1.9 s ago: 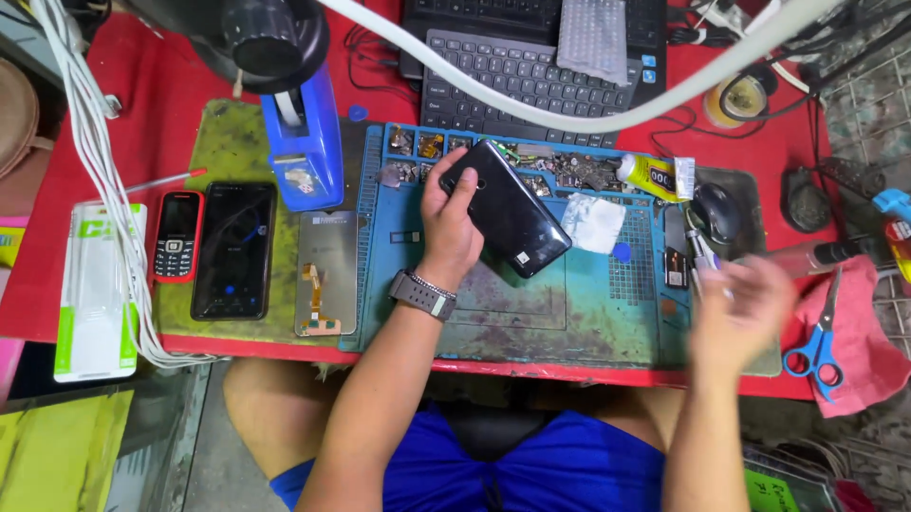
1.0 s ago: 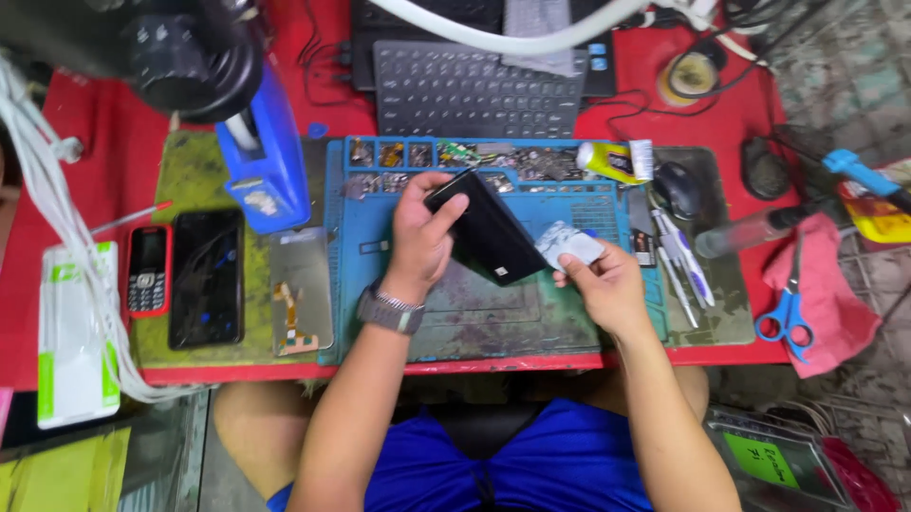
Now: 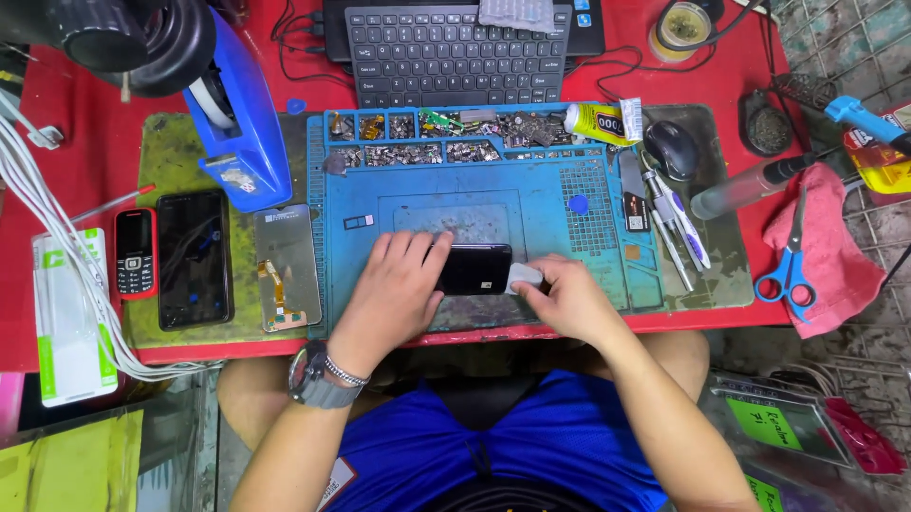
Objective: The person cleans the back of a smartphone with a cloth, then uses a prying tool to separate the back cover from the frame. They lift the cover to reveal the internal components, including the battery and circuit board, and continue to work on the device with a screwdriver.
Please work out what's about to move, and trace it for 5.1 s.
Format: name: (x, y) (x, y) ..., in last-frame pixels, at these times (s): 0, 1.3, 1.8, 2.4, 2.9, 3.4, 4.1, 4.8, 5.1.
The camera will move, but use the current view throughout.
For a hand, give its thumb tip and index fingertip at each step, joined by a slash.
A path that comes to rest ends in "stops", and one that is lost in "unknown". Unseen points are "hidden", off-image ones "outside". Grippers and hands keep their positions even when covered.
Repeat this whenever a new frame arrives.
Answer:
black smartphone body: (455, 269) (453, 241) (446, 264) (438, 293) (444, 289) (440, 263) (433, 254) stops
phone back cover: (455, 269) (453, 238) (446, 261) (440, 286) (445, 282) (440, 257) (433, 250) (430, 243) (429, 241)
thin silvery prying card: (524, 277) (498, 261) (501, 277) (491, 285) (483, 282) (485, 279) (531, 229) (519, 251) (529, 252)
left hand: (436, 297)/(450, 238) (465, 250)/(453, 212) (451, 273)/(438, 262) (444, 311)/(438, 279) (447, 312)/(448, 270) (470, 265)/(421, 259) (390, 239)/(373, 276) (486, 273)/(469, 254) (481, 263)/(472, 254)
right hand: (521, 288)/(520, 280) (498, 266)/(487, 258) (502, 276)/(496, 277) (501, 291)/(505, 295) (486, 295)/(498, 298) (486, 286)/(501, 291) (518, 227)/(509, 214) (496, 252)/(489, 245) (517, 256)/(509, 253)

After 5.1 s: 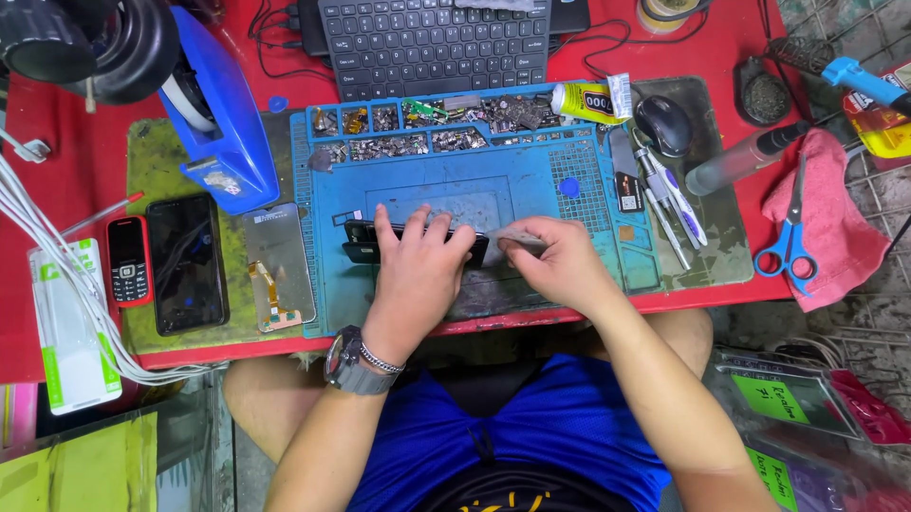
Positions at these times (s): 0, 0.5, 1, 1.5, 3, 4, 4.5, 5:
thin silvery prying card: (518, 239) (508, 243) (532, 250) (513, 261) (497, 274) (499, 282) (494, 289) (506, 292)
left hand: (471, 252)/(461, 244) (465, 249)/(465, 248) (462, 250)/(463, 252) (463, 250)/(463, 252) (463, 256)/(458, 264) (467, 258)/(453, 268) (461, 261)/(449, 276) (461, 260)/(449, 276)
right hand: (507, 244)/(498, 241) (499, 244)/(489, 247) (518, 249)/(508, 250) (512, 261)/(499, 259) (492, 272)/(490, 280) (495, 282)/(494, 283) (504, 299)/(510, 298) (500, 291)/(495, 290)

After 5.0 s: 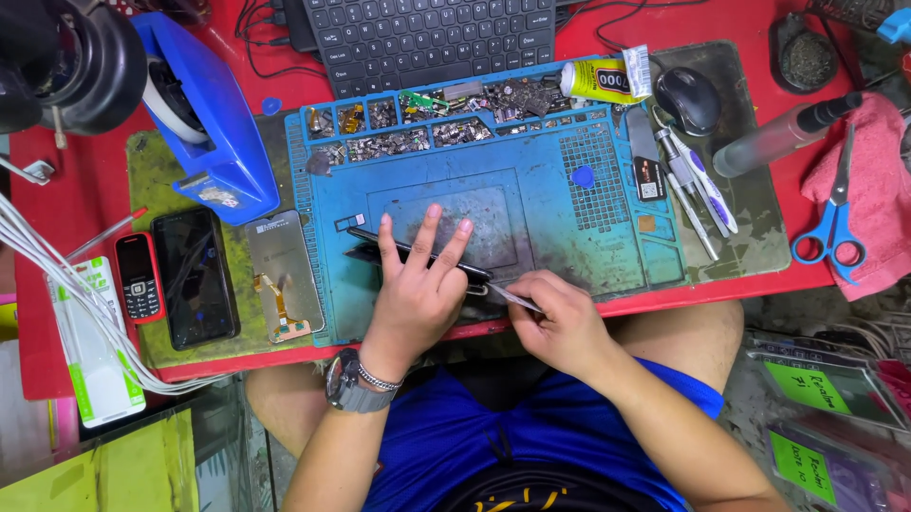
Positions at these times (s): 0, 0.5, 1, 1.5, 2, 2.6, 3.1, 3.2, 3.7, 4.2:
black smartphone body: (419, 269) (417, 268) (419, 269) (418, 272) (418, 284) (418, 287) (417, 288) (417, 289) (417, 285) (424, 263)
thin silvery prying card: (515, 299) (500, 292) (512, 287) (511, 287) (511, 287) (504, 290) (487, 285) (485, 284) (506, 285) (503, 277)
left hand: (464, 268)/(453, 285) (464, 272)/(453, 286) (464, 273)/(453, 286) (465, 286)/(450, 286) (449, 314)/(444, 301) (453, 323)/(448, 308) (451, 330)/(446, 315) (451, 330)/(448, 315) (449, 325)/(447, 308) (448, 288)/(446, 276)

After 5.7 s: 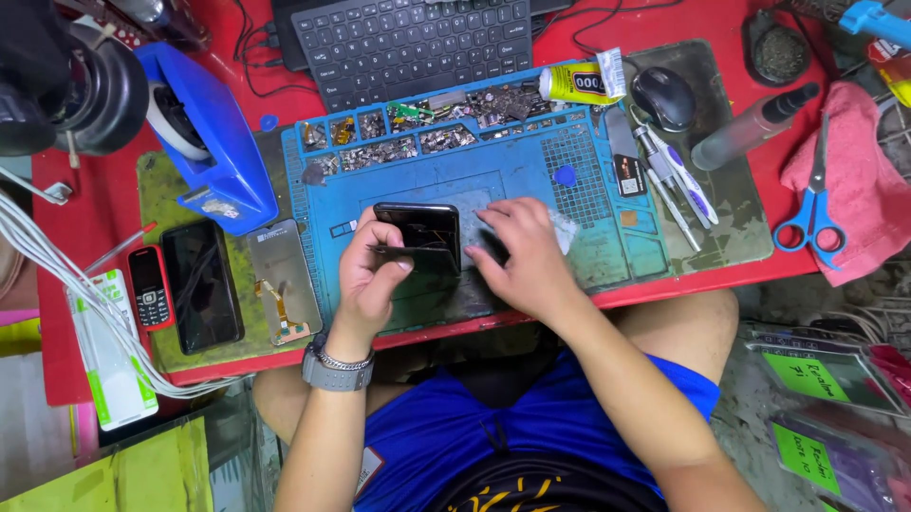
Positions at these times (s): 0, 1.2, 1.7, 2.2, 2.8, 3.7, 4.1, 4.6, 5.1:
black smartphone body: (417, 256) (447, 287) (447, 287) (447, 287) (446, 288) (449, 283) stops
phone back cover: (419, 228) (477, 203) (474, 219) stops
thin silvery prying card: (561, 232) (538, 248) stops
silver precision screwdriver: (658, 161) (658, 161) (658, 161) (658, 161) (647, 126) (463, 231) (461, 231) (436, 246) (413, 242)
left hand: (400, 258)/(391, 257) (427, 324)/(432, 292) (428, 329)/(434, 308) (406, 286)/(401, 265) (427, 308)/(413, 253) (438, 319)/(440, 273) (436, 322)/(429, 264) (435, 320)/(426, 274) (435, 320)/(423, 276)
right hand: (473, 248)/(478, 217) (493, 199)/(493, 180) (496, 203)/(491, 178) (623, 183)/(639, 225) (654, 153)/(678, 137) (459, 246)/(475, 198) (458, 246)/(470, 200) (438, 256)/(426, 228) (413, 260)/(409, 249)

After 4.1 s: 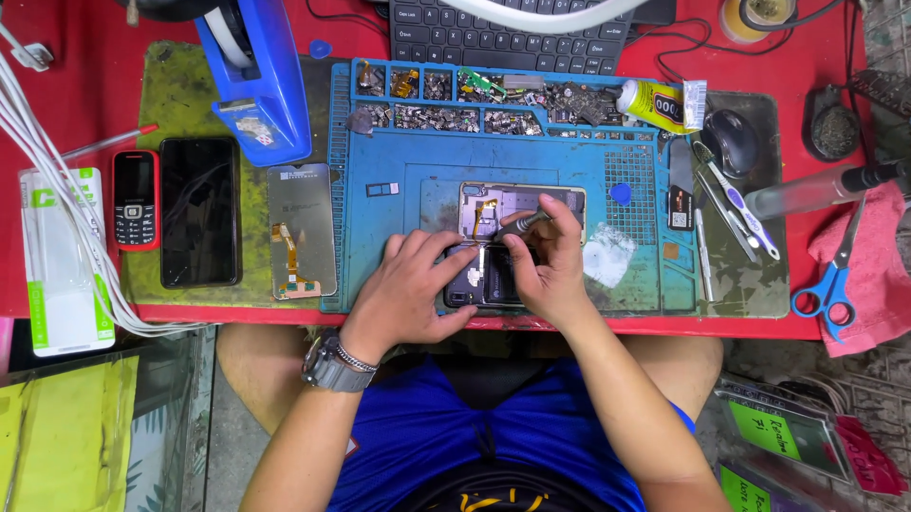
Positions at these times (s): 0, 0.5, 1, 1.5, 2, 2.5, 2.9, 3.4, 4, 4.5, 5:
silver precision screwdriver: (521, 225) (497, 235) (483, 225) (488, 224) (492, 230) (556, 212) (595, 219) (600, 221) (528, 247) (510, 250) (497, 257)
left hand: (468, 314)/(477, 251) (469, 311)/(472, 261) (470, 311)/(469, 262) (468, 312)/(471, 262) (469, 312)/(471, 260) (492, 267)/(483, 249) (489, 254)/(482, 247) (518, 220)/(514, 220) (473, 314)/(475, 254) stops
right hand: (511, 239)/(545, 195) (494, 245)/(497, 212) (477, 243)/(482, 231) (489, 232)/(488, 216) (508, 224)/(506, 201) (563, 212)/(589, 170) (604, 221)/(638, 186) (608, 223)/(644, 189) (529, 252)/(551, 216) (516, 259)/(531, 224) (507, 268)/(510, 243)

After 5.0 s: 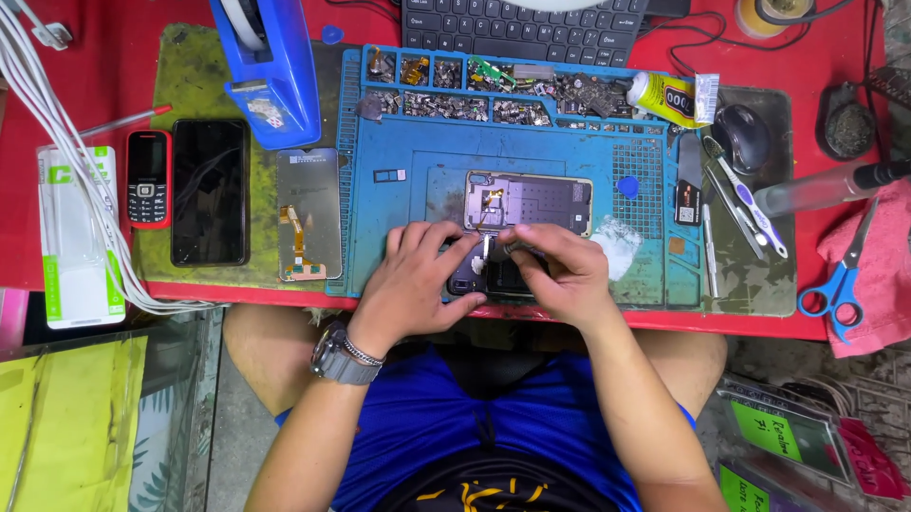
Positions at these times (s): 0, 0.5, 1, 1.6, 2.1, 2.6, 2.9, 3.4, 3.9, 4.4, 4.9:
silver precision screwdriver: (503, 242) (481, 264) (493, 245) (500, 247) (505, 240) (590, 228) (652, 225) (647, 222) (642, 226) (536, 236) (532, 262)
left hand: (478, 303)/(479, 236) (482, 304)/(475, 241) (477, 306)/(476, 238) (476, 305)/(476, 238) (477, 304)/(478, 240) (492, 267)/(481, 267) (486, 268)/(481, 256) (529, 208)/(518, 212) (459, 261)/(451, 258) (479, 274)/(484, 248) (480, 272)/(483, 244)
right hand: (511, 255)/(516, 229) (482, 266)/(479, 262) (498, 248)/(492, 233) (498, 255)/(499, 242) (510, 253)/(515, 229) (593, 229)/(629, 193) (673, 221)/(707, 194) (663, 221)/(695, 192) (658, 222)/(691, 194) (548, 234)/(571, 211) (527, 265)/(546, 267)

